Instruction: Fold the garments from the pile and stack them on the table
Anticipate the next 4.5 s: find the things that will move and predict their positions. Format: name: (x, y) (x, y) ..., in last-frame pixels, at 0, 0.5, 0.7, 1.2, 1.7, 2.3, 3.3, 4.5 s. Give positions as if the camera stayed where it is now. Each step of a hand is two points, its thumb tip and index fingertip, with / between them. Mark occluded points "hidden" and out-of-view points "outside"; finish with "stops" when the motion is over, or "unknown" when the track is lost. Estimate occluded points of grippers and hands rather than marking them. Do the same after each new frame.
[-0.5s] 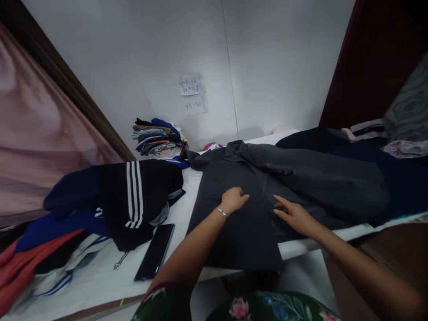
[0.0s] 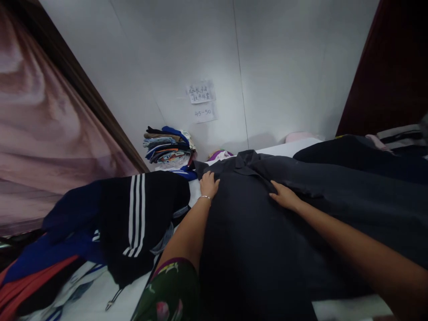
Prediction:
dark gray collared jacket: (280, 218) (269, 212) (265, 209) (268, 206) (281, 211) (291, 212) (280, 213) (271, 195)
left hand: (218, 180)/(215, 173) (215, 173)/(213, 174) (208, 167)/(207, 168) (212, 183)/(212, 176) (211, 227)/(207, 216) (201, 245)/(205, 246) (204, 251)/(201, 237) (223, 168)/(222, 167)
right hand: (270, 193)/(269, 181) (258, 174)/(259, 177) (254, 162)/(255, 165) (256, 179)/(259, 173) (270, 237)/(272, 213) (294, 248)/(288, 226) (274, 262)/(263, 238) (249, 219)/(247, 205)

